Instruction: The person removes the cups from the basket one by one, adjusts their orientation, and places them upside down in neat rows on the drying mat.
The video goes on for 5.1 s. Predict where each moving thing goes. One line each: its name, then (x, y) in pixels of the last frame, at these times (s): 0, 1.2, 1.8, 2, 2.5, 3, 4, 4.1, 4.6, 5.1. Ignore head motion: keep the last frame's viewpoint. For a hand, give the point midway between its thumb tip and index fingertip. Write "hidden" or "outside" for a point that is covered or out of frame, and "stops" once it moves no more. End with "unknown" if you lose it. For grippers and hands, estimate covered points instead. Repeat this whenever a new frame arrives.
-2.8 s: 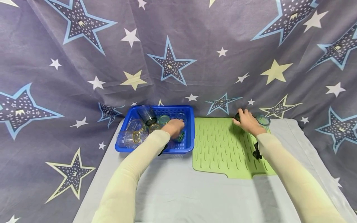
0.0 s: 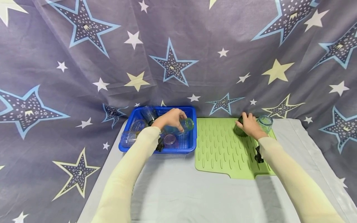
light green glass: (186, 126) (191, 117) (195, 116) (196, 116) (201, 116) (202, 115) (203, 115) (203, 115) (204, 114) (207, 112)
left hand: (181, 125) (185, 115) (190, 115) (191, 114) (195, 114) (197, 115) (201, 116) (201, 116) (201, 114) (194, 111)
right hand: (233, 118) (234, 118) (232, 114) (228, 109) (205, 99) (193, 107) (196, 110) (197, 110) (198, 110) (199, 106)

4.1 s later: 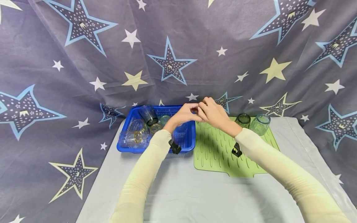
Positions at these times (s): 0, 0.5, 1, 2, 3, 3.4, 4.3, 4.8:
light green glass: (201, 114) (203, 113) (206, 111) (215, 111) (221, 114) (222, 115) (222, 118) (221, 120)
left hand: (200, 115) (200, 113) (193, 110) (180, 112) (176, 116) (176, 118) (176, 124) (174, 126)
right hand: (196, 109) (196, 109) (198, 105) (207, 105) (214, 109) (215, 110) (214, 112) (214, 114)

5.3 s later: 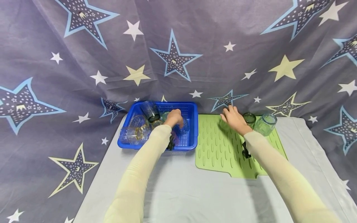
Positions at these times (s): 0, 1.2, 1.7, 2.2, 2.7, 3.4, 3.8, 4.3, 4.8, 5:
clear pale blue glass: (184, 125) (184, 125) (184, 125) (184, 125) (185, 125) (185, 119) (187, 116) (187, 114) (187, 109) (187, 109)
left hand: (177, 124) (176, 124) (176, 125) (176, 126) (176, 123) (180, 117) (183, 114) (183, 111) (183, 107) (183, 107)

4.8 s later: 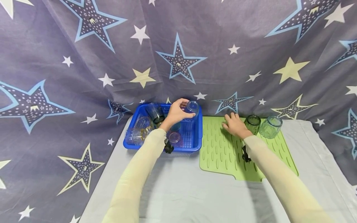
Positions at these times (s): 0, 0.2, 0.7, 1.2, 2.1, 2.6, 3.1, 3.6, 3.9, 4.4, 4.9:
clear pale blue glass: (191, 111) (191, 110) (191, 112) (192, 114) (194, 117) (200, 117) (200, 117) (201, 117) (202, 117) (205, 118) (210, 118)
left hand: (188, 109) (188, 108) (187, 110) (188, 113) (190, 115) (197, 114) (200, 114) stops
right hand: (219, 123) (218, 122) (218, 120) (219, 117) (212, 109) (200, 106) (195, 107) (196, 108) (196, 109) (198, 109) (202, 110)

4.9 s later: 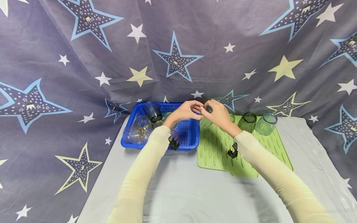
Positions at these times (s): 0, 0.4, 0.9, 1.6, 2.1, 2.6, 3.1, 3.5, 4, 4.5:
left hand: (198, 112) (195, 110) (189, 108) (181, 108) (164, 102) (152, 105) (152, 108) (153, 109) stops
right hand: (198, 108) (203, 106) (206, 107) (205, 109) (204, 111) (203, 113) (203, 115) stops

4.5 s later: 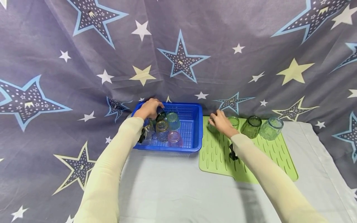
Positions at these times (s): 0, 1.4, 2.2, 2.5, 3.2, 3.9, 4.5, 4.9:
smoky gray glass: (158, 115) (162, 113) (165, 108) (167, 105) (177, 104) (190, 108) (195, 111) (200, 111)
left hand: (154, 111) (154, 110) (159, 110) (161, 106) (173, 105) (183, 107) (189, 110) (192, 110)
right hand: (205, 119) (205, 120) (205, 120) (205, 120) (206, 120) (204, 120) (204, 111) (206, 99)

